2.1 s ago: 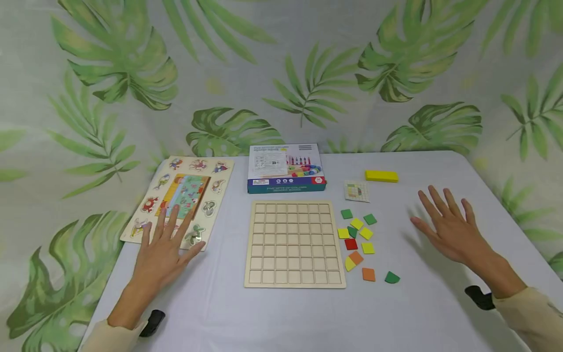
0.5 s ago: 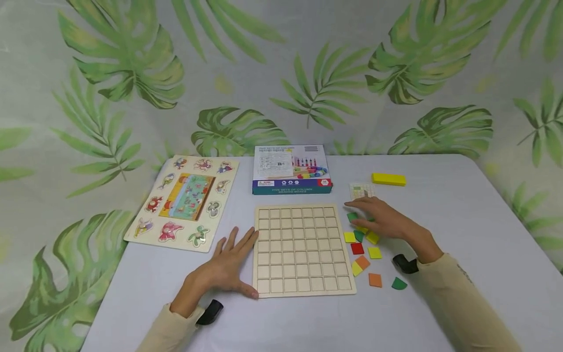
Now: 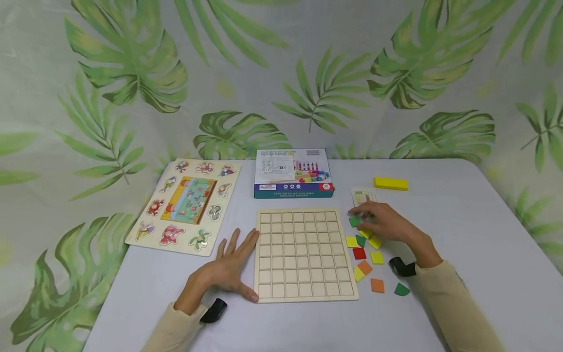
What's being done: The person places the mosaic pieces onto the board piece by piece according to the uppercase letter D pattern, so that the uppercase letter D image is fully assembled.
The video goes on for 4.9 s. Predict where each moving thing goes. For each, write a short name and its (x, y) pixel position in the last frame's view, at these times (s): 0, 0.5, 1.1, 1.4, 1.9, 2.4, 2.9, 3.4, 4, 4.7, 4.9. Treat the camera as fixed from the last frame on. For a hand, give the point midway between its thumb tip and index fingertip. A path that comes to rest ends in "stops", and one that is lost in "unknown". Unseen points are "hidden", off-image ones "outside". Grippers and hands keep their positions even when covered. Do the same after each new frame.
green square tile: (355, 221) (355, 221) (355, 221) (352, 219) (335, 217) (314, 219) (295, 220) (281, 225) (275, 228) stops
right hand: (356, 219) (355, 221) (355, 223) (352, 223) (335, 219) (316, 221) (295, 222) (282, 225) (279, 230) (288, 230) (298, 234)

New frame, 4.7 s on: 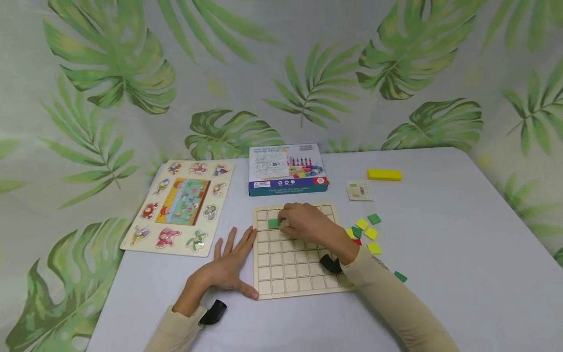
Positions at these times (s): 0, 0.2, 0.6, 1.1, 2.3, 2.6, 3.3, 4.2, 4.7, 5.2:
green square tile: (374, 219) (374, 219) (374, 219) hidden (374, 219) (374, 219) (374, 220) (361, 211) (341, 210) (325, 212)
right hand: (284, 226) (294, 230) (311, 239) (338, 230) (373, 219) (374, 219) (375, 220) (360, 214) (341, 211) (327, 213)

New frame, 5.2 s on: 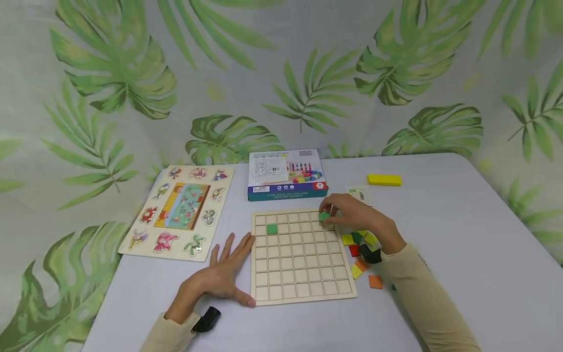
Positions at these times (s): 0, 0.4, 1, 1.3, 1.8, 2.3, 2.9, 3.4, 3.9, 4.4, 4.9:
green square tile: (324, 216) (315, 217) (303, 220) (294, 222) (287, 228) stops
right hand: (326, 218) (317, 218) (303, 222) (295, 224) (287, 228) (284, 230) (287, 231) (296, 231) (313, 232) (328, 230) (342, 225)

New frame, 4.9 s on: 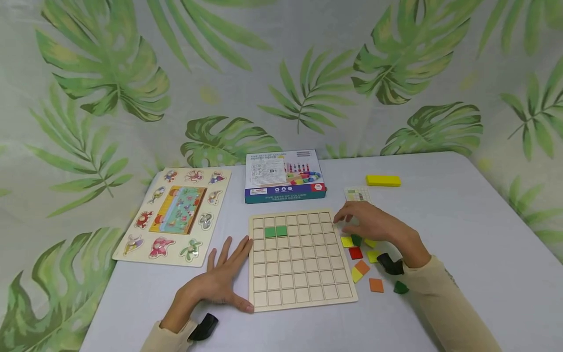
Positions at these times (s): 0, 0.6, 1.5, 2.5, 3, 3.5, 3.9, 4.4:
yellow square tile: (362, 232) (362, 232) (361, 231) (358, 231) (342, 221) (319, 217) (299, 223) (294, 229)
right hand: (341, 227) (356, 230) (362, 229) (361, 228) (345, 219) (323, 213) (304, 220) (299, 224)

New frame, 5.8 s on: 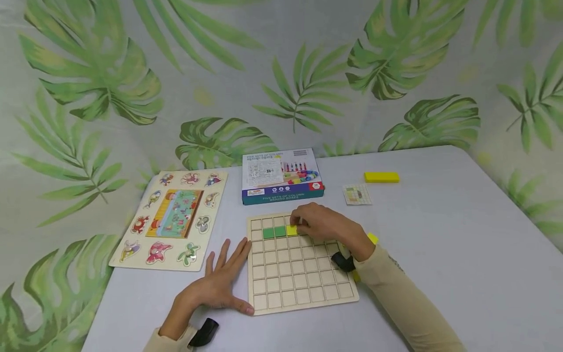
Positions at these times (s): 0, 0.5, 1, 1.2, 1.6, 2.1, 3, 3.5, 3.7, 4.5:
yellow square tile: (347, 241) (347, 241) (347, 241) (347, 241) (347, 241) (347, 239) (347, 238) (347, 237) (346, 237) (323, 227)
right hand: (297, 229) (313, 226) (339, 226) (343, 229) (348, 236) (348, 237) (349, 237) (350, 236) (349, 235) (323, 224)

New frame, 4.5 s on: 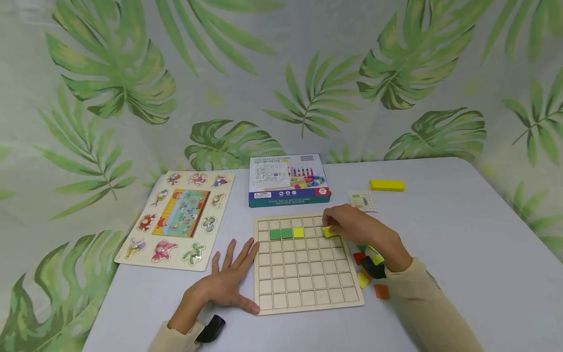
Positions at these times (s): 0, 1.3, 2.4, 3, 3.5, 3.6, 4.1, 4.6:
yellow square tile: (329, 232) (280, 239) (276, 246) stops
right hand: (329, 229) (285, 236) (281, 243) (290, 241) (331, 233) (340, 234) (367, 238) (378, 242)

